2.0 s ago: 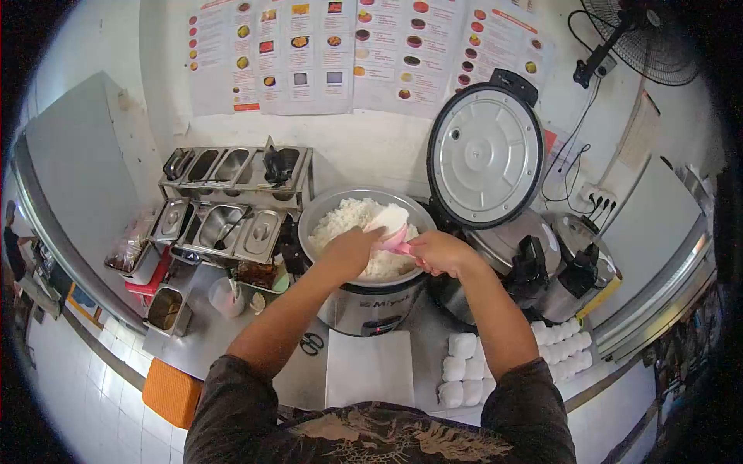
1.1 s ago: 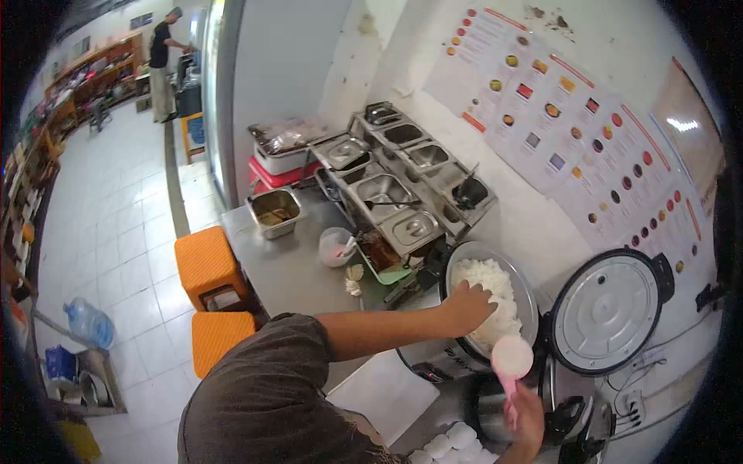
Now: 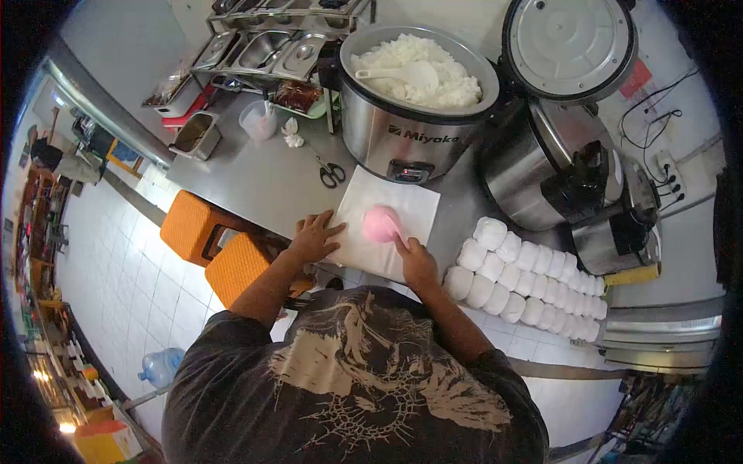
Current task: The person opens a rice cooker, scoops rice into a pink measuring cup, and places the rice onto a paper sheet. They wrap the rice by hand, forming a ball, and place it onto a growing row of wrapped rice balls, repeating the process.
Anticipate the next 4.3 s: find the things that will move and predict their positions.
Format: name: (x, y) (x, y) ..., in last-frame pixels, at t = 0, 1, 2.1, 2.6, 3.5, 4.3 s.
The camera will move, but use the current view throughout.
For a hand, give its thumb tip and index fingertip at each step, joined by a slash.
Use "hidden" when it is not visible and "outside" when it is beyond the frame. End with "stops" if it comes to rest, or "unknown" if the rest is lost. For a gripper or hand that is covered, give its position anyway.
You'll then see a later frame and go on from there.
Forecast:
pink measuring cup: (383, 225) (451, 214) stops
white paper wrapper: (383, 225) (383, 224) (385, 223) (381, 215) (382, 241) (385, 242)
left hand: (337, 248)/(344, 226) (344, 226)/(346, 219) (347, 210)/(350, 199) (364, 195)/(367, 193) (363, 267)/(367, 238) (366, 244)/(372, 236)
right hand: (409, 256)/(397, 235) (383, 267)/(389, 259) (395, 261)/(396, 247) (385, 248)/(389, 227) (381, 267)/(404, 245) (400, 254)/(400, 251)

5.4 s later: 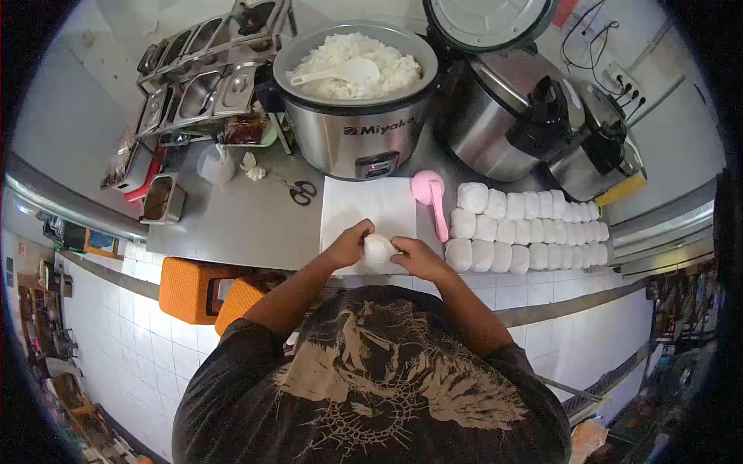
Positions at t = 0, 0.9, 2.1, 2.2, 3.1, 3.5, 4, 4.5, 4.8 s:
pink measuring cup: (430, 191) (430, 191) (436, 114) (415, 54) (383, 56) (397, 74) (395, 76) (395, 78) (389, 74)
white rice paddle: (346, 72) (346, 72) (346, 66) (338, 46) (355, 39) (386, 53) (383, 55) (387, 60) (384, 66)
white paper wrapper: (378, 252) (492, 260) hidden hidden hidden hidden hidden hidden hidden
left hand: (372, 247)/(372, 236) (482, 273)/(469, 242) (313, 72)/(316, 63) (306, 59)/(310, 50) (311, 47)/(321, 41) (356, 60)/(369, 46) (360, 61)/(369, 55) (368, 61)/(380, 53) (360, 84)/(375, 70)
right hand: (393, 263)/(392, 251) (514, 258)/(499, 243) (472, 121)/(465, 99) (447, 58)/(448, 42) (397, 62)/(398, 70) (418, 89)/(411, 95) (413, 89)/(406, 98) stops

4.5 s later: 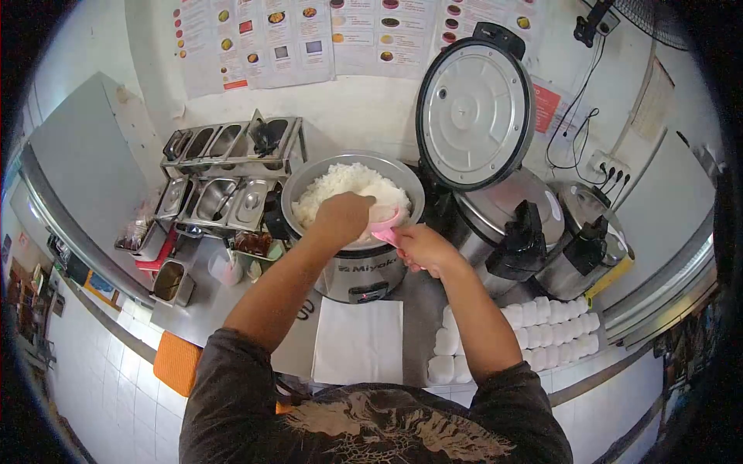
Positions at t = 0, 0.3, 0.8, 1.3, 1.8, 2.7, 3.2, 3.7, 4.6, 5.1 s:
pink measuring cup: (384, 220) (379, 216) (386, 288) (358, 347) (410, 308) stops
white rice paddle: (378, 202) (377, 208) (346, 216) (318, 224) stops
white paper wrapper: (359, 342) (359, 342) (359, 342) (362, 342) (361, 346) (354, 345) (359, 349) (359, 342) (358, 348) (361, 358)
molded rice portion: (382, 213) (377, 210) (383, 285) (368, 321) (358, 346) (358, 346) (358, 346) (358, 346) hidden hidden
left hand: (359, 212)/(370, 202) (352, 233)/(365, 219) (325, 230)/(323, 214) (325, 367)/(330, 353) (329, 358)/(328, 349) (328, 367)/(327, 360) (323, 358)/(320, 360) (329, 327)/(328, 315) (333, 335)/(333, 327) (359, 379)/(360, 355)
right hand: (394, 238)/(393, 248) (393, 235)/(391, 246) (415, 312)/(405, 307) (392, 358)/(375, 347) (399, 346)/(402, 328) (384, 375)/(382, 369) (390, 355)/(395, 348) (362, 382)/(356, 366) (397, 318)/(392, 313) (366, 369)/(358, 354)

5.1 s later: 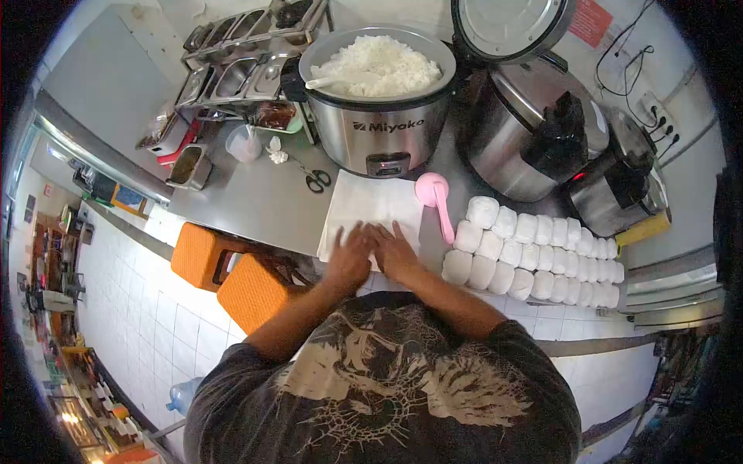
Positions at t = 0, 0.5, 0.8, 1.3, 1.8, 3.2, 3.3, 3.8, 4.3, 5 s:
pink measuring cup: (433, 194) (433, 194) (433, 194) (433, 194) (433, 194) (433, 194) (433, 194) (433, 194) (449, 160) (381, 80)
white rice paddle: (333, 80) (333, 80) (333, 80) (333, 80) (333, 80) (333, 80) (333, 80) (333, 80) (355, 73) (320, 52)
white paper wrapper: (373, 238) (370, 238) (375, 235) (374, 236) (376, 233) (530, 277) (577, 260) (584, 233) hidden hidden
left hand: (366, 259)/(370, 231) (354, 259)/(353, 233) (355, 241)/(361, 227) (354, 242)/(359, 236) (358, 229)/(363, 223) (492, 294)/(481, 285) (495, 290)/(485, 289) (386, 204)/(386, 208) (333, 81)/(334, 71) (300, 65)/(299, 71)
right hand: (376, 251)/(369, 232) (375, 269)/(389, 240) (388, 237)/(391, 230) (389, 253)/(389, 244) (390, 238)/(394, 231) (543, 279)/(552, 259) (573, 258)/(590, 261) (583, 224)/(587, 223) (467, 178)/(469, 157) (392, 81)/(402, 83)

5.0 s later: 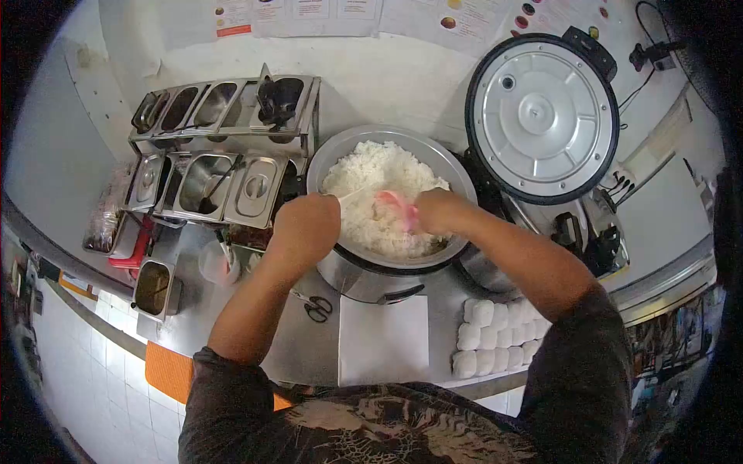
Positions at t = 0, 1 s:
pink measuring cup: (396, 209) (430, 178)
left hand: (326, 215)/(321, 219) (340, 201)/(338, 199)
right hand: (419, 221)/(426, 219) (442, 195)/(443, 185)

